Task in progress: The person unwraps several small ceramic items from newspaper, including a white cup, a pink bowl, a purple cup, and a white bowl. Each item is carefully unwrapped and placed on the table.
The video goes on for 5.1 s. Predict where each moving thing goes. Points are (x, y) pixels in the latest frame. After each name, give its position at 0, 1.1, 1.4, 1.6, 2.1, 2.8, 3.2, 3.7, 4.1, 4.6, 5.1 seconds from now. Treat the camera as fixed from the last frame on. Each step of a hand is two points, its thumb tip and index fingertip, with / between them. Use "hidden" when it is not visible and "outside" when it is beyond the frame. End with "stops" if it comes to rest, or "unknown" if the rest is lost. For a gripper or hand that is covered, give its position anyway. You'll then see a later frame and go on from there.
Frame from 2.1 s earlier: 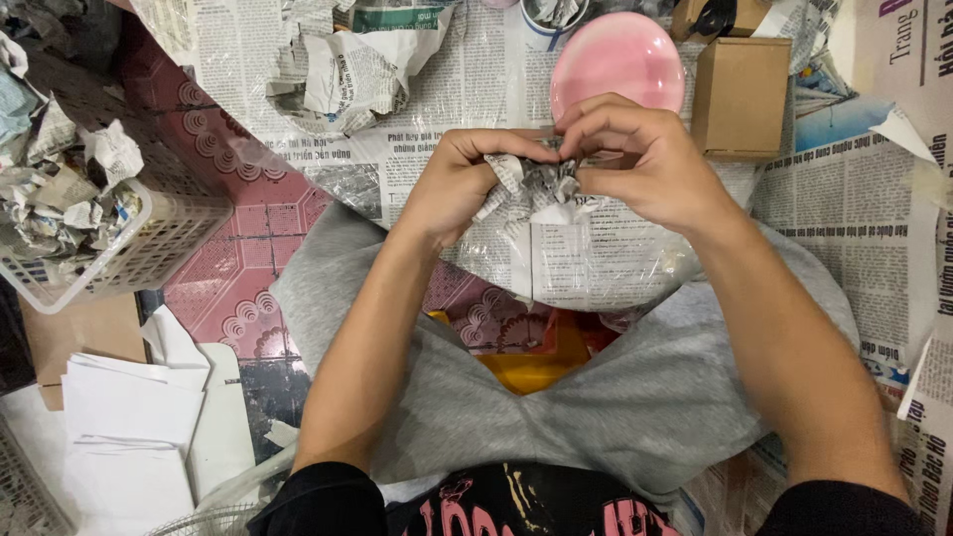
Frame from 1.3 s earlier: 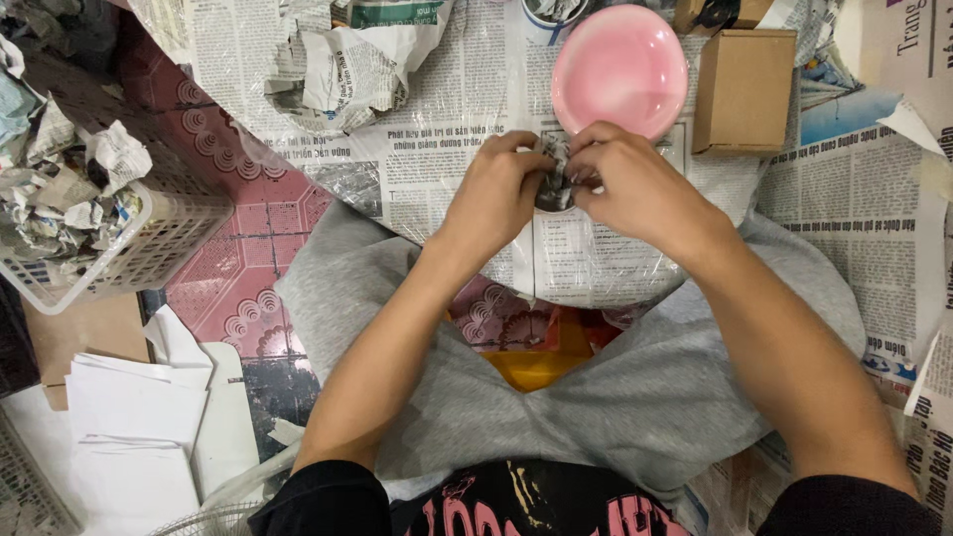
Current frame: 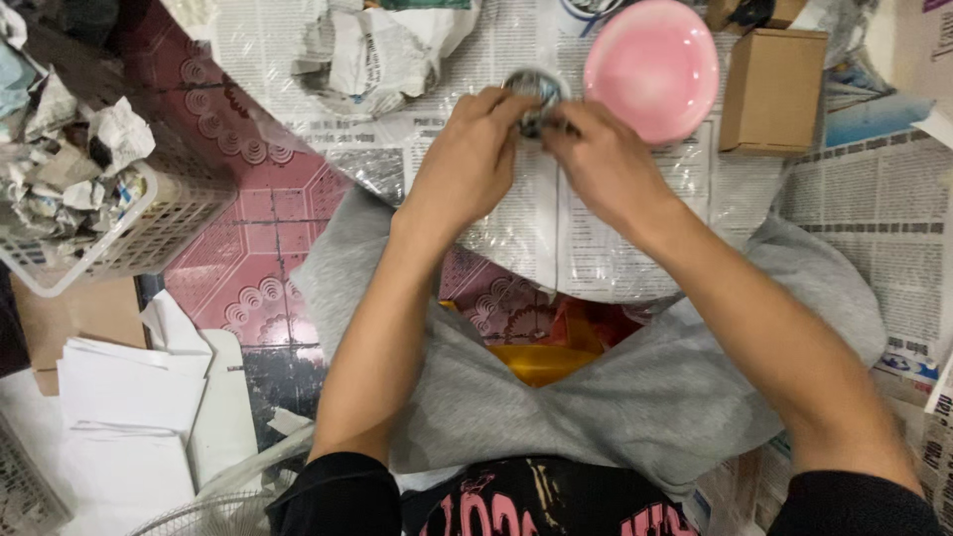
small beige ceramic cup: (533, 103) (535, 26) stops
small crumpled newspaper wad: (533, 98) (534, 17) stops
mustard-brown ceramic bowl: hidden (414, 51) (438, 62) (503, 82) (586, 110) (573, 106) (558, 104) (585, 152) (592, 131) (598, 119) (548, 185)
newspaper sheet with blue headline and green patch: (381, 52) (400, 55) (425, 62) (493, 74) (610, 94) (614, 92) (569, 101) (594, 132) (595, 119) (503, 116) (415, 114)
left hand: (505, 140)/(529, 104) (368, 55)/(313, 22) (397, 50)/(373, 31) (470, 62)/(422, 29) (545, 75)/(557, 56) (527, 83)/(544, 77) (509, 88)/(514, 55) (565, 128)/(555, 72) (542, 152)/(517, 85) (463, 144)/(451, 72) (334, 82)/(301, 9)
right hand: (552, 151)/(547, 137) (419, 59)/(439, 29) (470, 76)/(469, 30) (538, 96)/(540, 56) (618, 148)/(675, 71) (719, 110)/(699, 88) (807, 49)/(807, 24) (617, 136)/(601, 124) (630, 110)/(611, 105) (650, 89)/(628, 98) (578, 171)/(570, 152)

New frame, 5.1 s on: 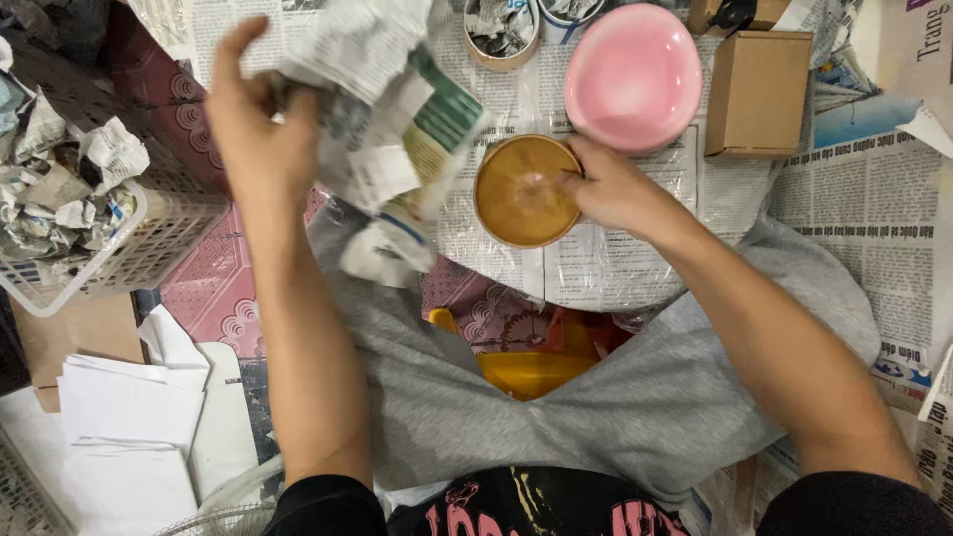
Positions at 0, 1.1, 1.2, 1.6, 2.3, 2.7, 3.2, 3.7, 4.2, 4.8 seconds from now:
newspaper sheet with blue headline and green patch: (384, 127) (616, 159) (616, 145) (625, 142) (577, 155) (598, 195) (545, 193) (575, 122) (587, 117) (579, 123)
left hand: (304, 97)/(267, 26) (447, 49)/(523, 55) (491, 144)/(506, 38) (492, 144)/(524, 74) (429, 205)/(464, 171) (490, 194)/(502, 163) (515, 158)/(519, 61) (546, 160)/(471, 23) (564, 173)/(553, 67) (537, 147)/(531, 113)
right hand: (557, 176)/(549, 156) (655, 136)/(652, 96) (662, 118)/(660, 79) (680, 102)/(679, 66) (712, 124)/(693, 100) (714, 95)/(715, 39) (560, 245)/(554, 164) (634, 95)/(658, 38) (632, 92)/outside (596, 145)/(605, 96)

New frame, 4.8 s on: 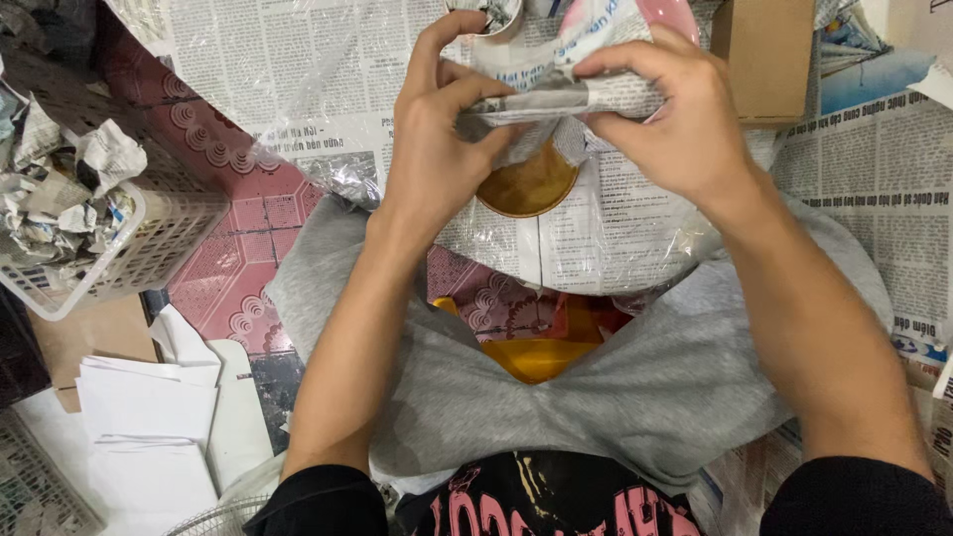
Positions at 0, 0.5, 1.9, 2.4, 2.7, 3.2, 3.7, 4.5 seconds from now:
newspaper sheet with blue headline and green patch: (563, 95) (536, 131) (549, 207) (545, 142) (520, 123) (528, 120) (520, 117) (543, 90)
left hand: (521, 124)/(512, 88) (511, 90)/(506, 56) (563, 202)/(561, 222) (515, 72)/(552, 123) (504, 81)/(518, 113) (494, 91)/(508, 82) (495, 105)/(504, 75) (515, 83)/(518, 66)
right hand: (583, 119)/(587, 65) (580, 153)/(590, 37) (593, 143)/(573, 103) (535, 181)/(532, 146) (532, 163)/(502, 143) (557, 139)/(536, 133) (543, 148)/(529, 124) (557, 90)/(570, 40)

